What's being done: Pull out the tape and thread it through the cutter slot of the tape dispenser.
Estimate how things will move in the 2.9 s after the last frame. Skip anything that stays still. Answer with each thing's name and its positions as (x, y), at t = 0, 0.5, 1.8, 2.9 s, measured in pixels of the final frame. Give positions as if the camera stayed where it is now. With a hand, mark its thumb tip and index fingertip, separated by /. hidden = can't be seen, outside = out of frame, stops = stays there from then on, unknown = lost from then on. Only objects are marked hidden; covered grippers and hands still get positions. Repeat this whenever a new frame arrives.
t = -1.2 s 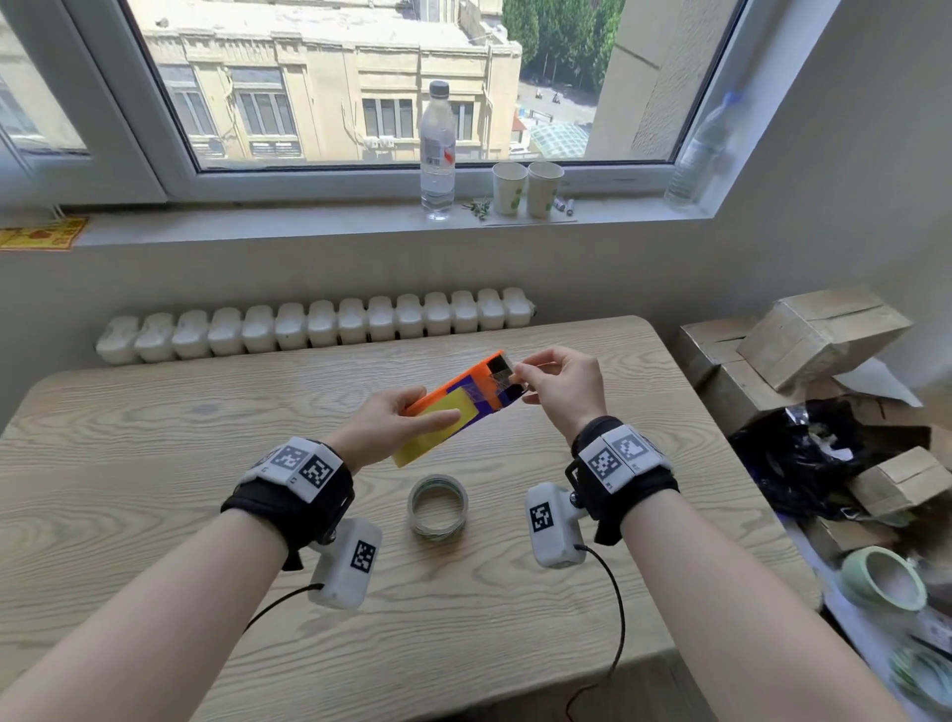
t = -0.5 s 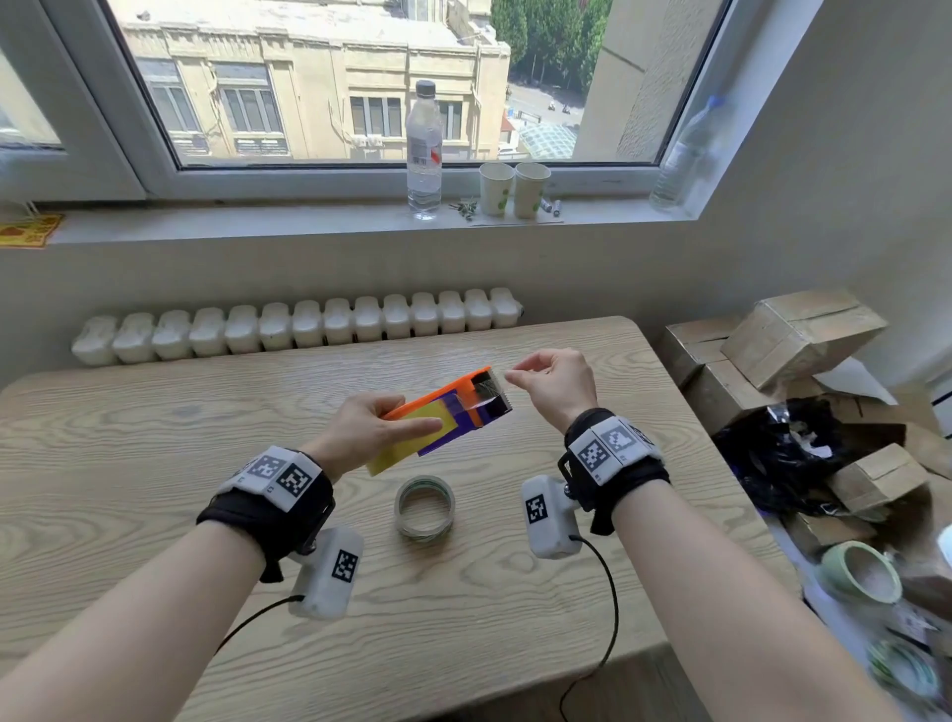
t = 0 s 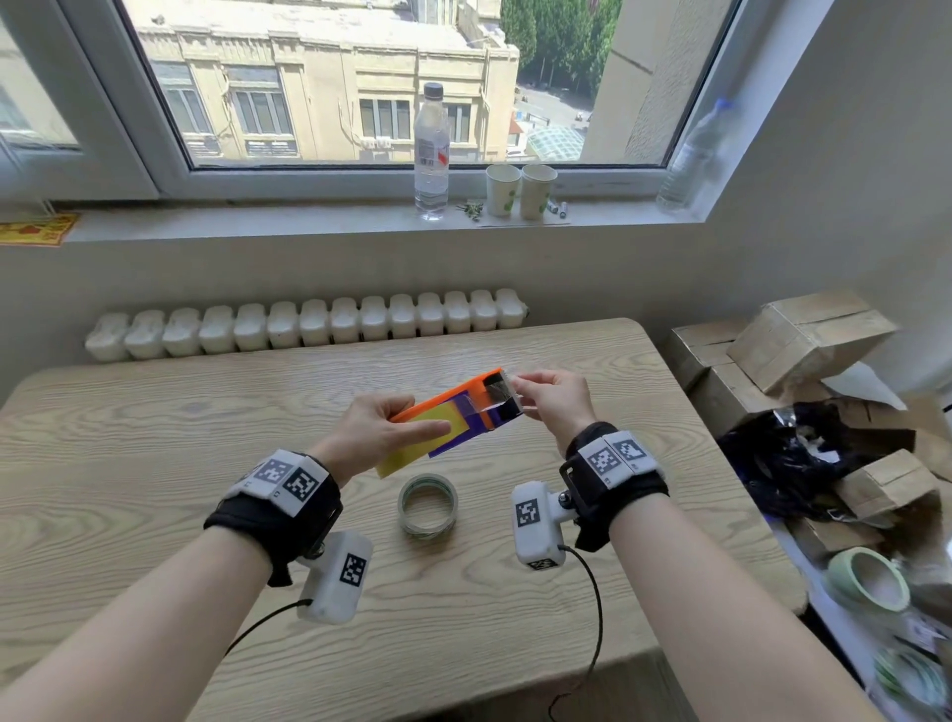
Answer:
orange and purple tape dispenser with yellowish tape roll: (448, 420) (444, 412) (415, 419) (403, 427)
left hand: (448, 425)/(425, 439) (442, 417)/(420, 430) (391, 437)/(396, 424) (390, 463)/(393, 449)
right hand: (511, 380)/(511, 384) (524, 365)/(509, 379) (463, 407)/(465, 396) (440, 461)/(451, 431)

